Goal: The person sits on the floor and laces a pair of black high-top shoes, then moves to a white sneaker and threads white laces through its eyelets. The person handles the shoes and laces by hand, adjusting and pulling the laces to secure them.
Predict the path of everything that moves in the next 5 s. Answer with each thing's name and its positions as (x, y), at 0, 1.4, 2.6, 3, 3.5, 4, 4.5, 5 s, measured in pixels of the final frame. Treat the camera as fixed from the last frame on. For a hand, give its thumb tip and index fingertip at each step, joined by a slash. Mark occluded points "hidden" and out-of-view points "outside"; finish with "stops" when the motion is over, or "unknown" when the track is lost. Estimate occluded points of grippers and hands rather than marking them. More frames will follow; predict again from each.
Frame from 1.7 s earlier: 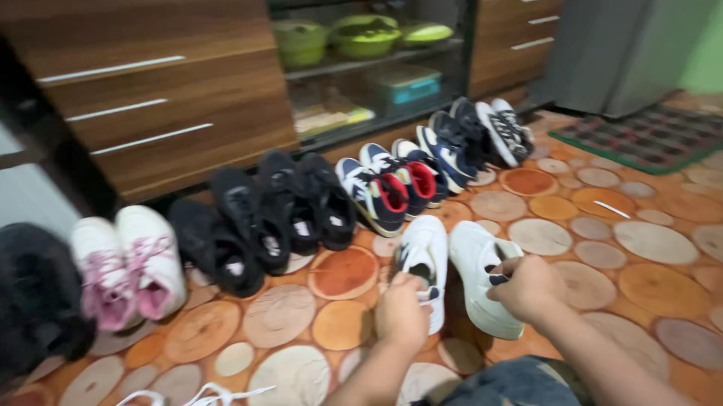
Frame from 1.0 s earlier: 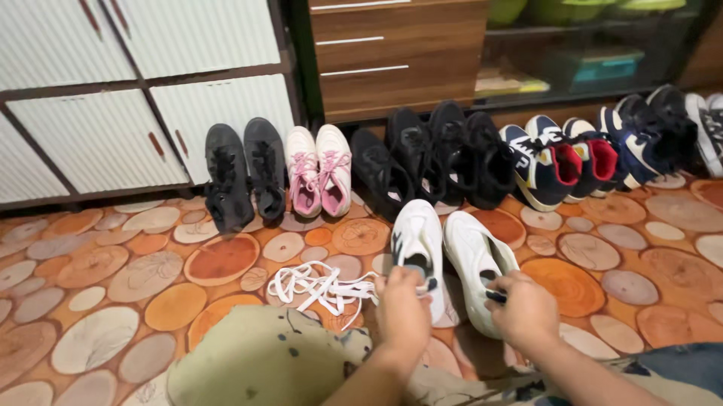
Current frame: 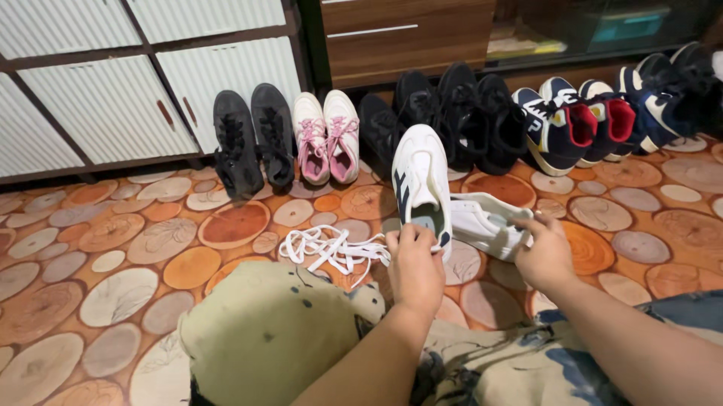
white sneaker with navy stripes: (421, 186) (426, 173) (462, 190) (466, 208) (463, 213) (473, 232) stops
white sneaker with navy stripes: (483, 223) (433, 207) stops
white shoelace: (325, 248) (325, 248) (325, 248) (325, 248) (325, 248) (325, 248) (325, 248) (309, 240)
white shoelace: (356, 254) (356, 254) (356, 254) (356, 254) (356, 254) (356, 254) (356, 254) (383, 253)
left hand: (441, 254)/(436, 239) (421, 241)/(415, 236) (454, 260)/(447, 243) (471, 262)/(451, 238) (440, 232)/(426, 221) (276, 251)/(278, 265) (169, 324)/(149, 311) (376, 268)/(376, 240)
right hand: (520, 241)/(514, 218) (468, 234)/(465, 225) (489, 237)/(479, 222) (496, 247)/(492, 216) (492, 246)/(498, 215) (532, 225)/(557, 226) (514, 235)/(528, 215) (412, 314)/(403, 302)

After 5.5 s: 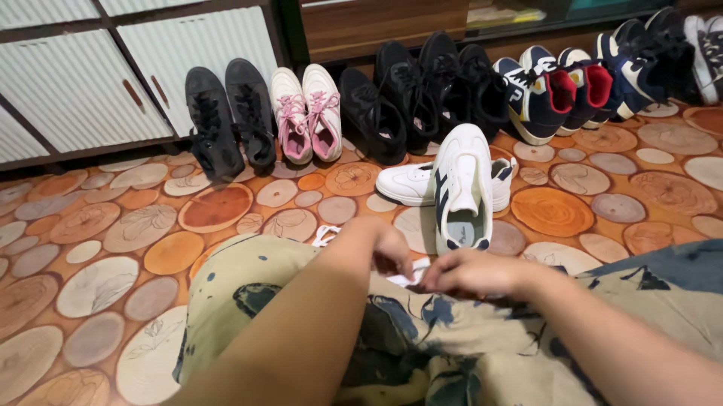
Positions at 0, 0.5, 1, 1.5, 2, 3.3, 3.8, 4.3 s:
white shoelace: (407, 275) (456, 213) (453, 144) (477, 126) (479, 125) (532, 116) (540, 130) (502, 210)
white shoelace: (328, 237) (405, 264) (355, 248) stops
left hand: (414, 279)/(401, 281) (458, 205)/(462, 192) (337, 132)/(330, 112) (295, 144)/(305, 150) (283, 132)/(293, 144) (374, 137)/(369, 163) (333, 147)/(329, 159) (369, 169)/(371, 155)
right hand: (434, 285)/(428, 288) (487, 198)/(475, 201) (584, 149)/(588, 142) (655, 109)/(651, 112) (653, 87)/(651, 77) (648, 100)/(639, 105) (667, 121)/(663, 117) (599, 170)/(598, 151)

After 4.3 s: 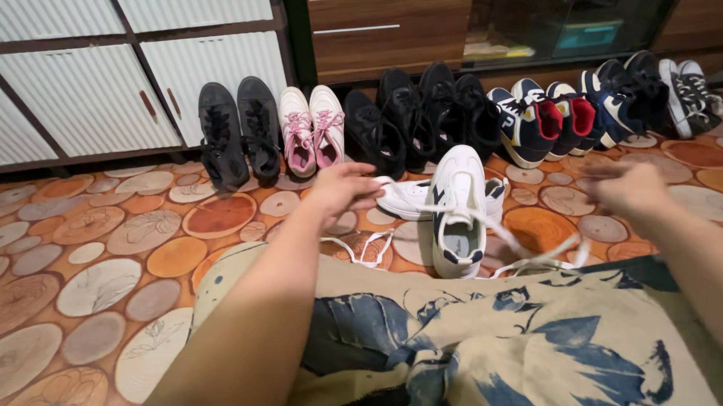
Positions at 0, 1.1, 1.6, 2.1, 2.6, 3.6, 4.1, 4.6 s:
white sneaker with navy stripes: (459, 210) (457, 199) (458, 193) stops
white shoelace: (497, 228) (527, 239) (526, 245) (526, 247) (526, 245) (517, 245) (525, 252) (531, 252)
left hand: (371, 184)/(373, 171) (456, 176)/(450, 171) (466, 176)/(462, 174) (465, 181)/(468, 173) (473, 177)/(468, 172) (469, 181)/(467, 176) (472, 177)/(465, 173) (470, 177)/(462, 170)
right hand: (588, 192)/(587, 175) (522, 158)/(515, 164) (503, 165)/(500, 168) (499, 172)/(493, 178) (495, 167)/(497, 175) (482, 171)/(486, 167) (485, 174)/(481, 179) (487, 177)/(489, 179)

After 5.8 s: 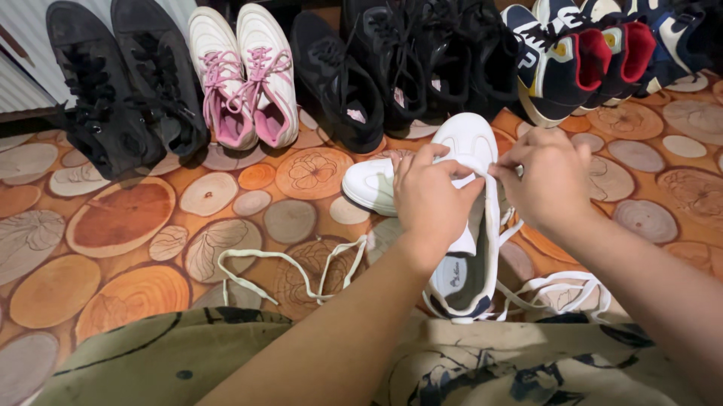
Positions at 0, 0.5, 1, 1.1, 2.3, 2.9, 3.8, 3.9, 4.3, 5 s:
white sneaker with navy stripes: (468, 219) (470, 219) (470, 215) (470, 212) (458, 213) (460, 214) (462, 215) (461, 213) (460, 214) (456, 207)
white shoelace: (544, 282) (552, 280) (550, 278) (549, 275) (544, 276) (546, 276) (547, 276) (549, 274) (548, 275) (448, 147)
left hand: (481, 180)/(469, 171) (474, 182)/(470, 168) (479, 175)/(471, 164) (479, 175)/(470, 165) (460, 151)/(439, 150) (459, 157)/(447, 166) (473, 172)/(459, 173) (473, 173)/(458, 173) (471, 170)/(452, 167) (369, 77)/(371, 105)
right hand: (494, 172)/(502, 167) (478, 185)/(506, 177) (489, 179)/(496, 172) (490, 178)/(497, 171) (474, 175)/(490, 175) (471, 178)/(486, 181) (475, 176)/(490, 153) (475, 176)/(490, 157) (483, 174)/(491, 157) (483, 163)/(496, 150)

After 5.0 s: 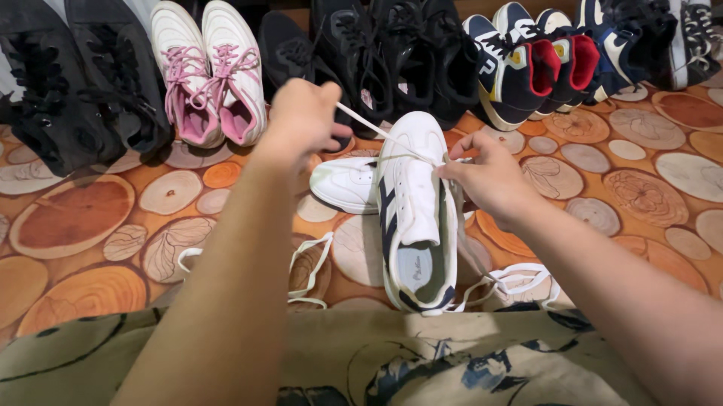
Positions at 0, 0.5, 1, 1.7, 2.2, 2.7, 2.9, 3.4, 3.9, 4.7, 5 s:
white sneaker with navy stripes: (417, 212) (418, 211) (421, 217) (422, 221) (420, 225) (423, 217) (428, 209) (431, 202) (427, 206) (427, 218) (427, 218)
white shoelace: (409, 155) (399, 166) (501, 255) (505, 254) (491, 261) (416, 158) (412, 145) (379, 90) (367, 111) (462, 131) (473, 72)
left hand: (332, 86)/(336, 113) (301, 91)/(273, 104) (428, 160)/(403, 160) (416, 178)/(413, 168) (417, 178)/(414, 169) (412, 138)/(421, 131) (395, 113)/(397, 106) (309, 23)/(308, 11) (314, 62)/(314, 68) (476, 98)/(459, 111) (412, 80)/(402, 109)
right hand: (441, 170)/(453, 158) (437, 174)/(443, 162) (442, 160)/(446, 167) (443, 166)/(450, 167) (437, 174)/(446, 184) (441, 167)/(460, 171) (445, 163)/(463, 167) (454, 156)/(473, 153) (454, 156)/(471, 155) (431, 160)/(435, 99) (517, 71)/(530, 81)

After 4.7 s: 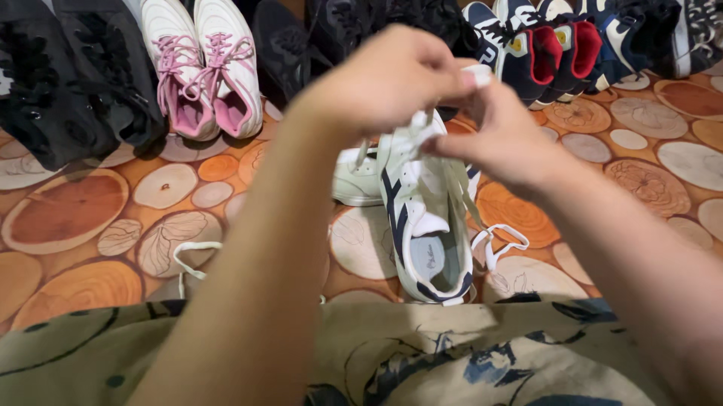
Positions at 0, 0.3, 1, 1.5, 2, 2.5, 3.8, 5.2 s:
white shoelace: (463, 113) (473, 54) (470, 141) (472, 165) (485, 223) (484, 235) (427, 158) (315, 103)
left hand: (477, 78)/(460, 93) (411, 63)/(402, 93) (433, 73)/(407, 88) (427, 168)/(401, 153) (405, 159)/(396, 160) (422, 156)/(395, 160) (435, 174)/(404, 174) outside/(151, 27)
right hand: (433, 144)/(436, 82) (518, 51)/(531, 61) (471, 105)/(460, 114) (474, 88)/(462, 100) (430, 152)/(426, 157) (425, 156)/(426, 157) (418, 168)/(421, 157) (441, 163)/(479, 123)

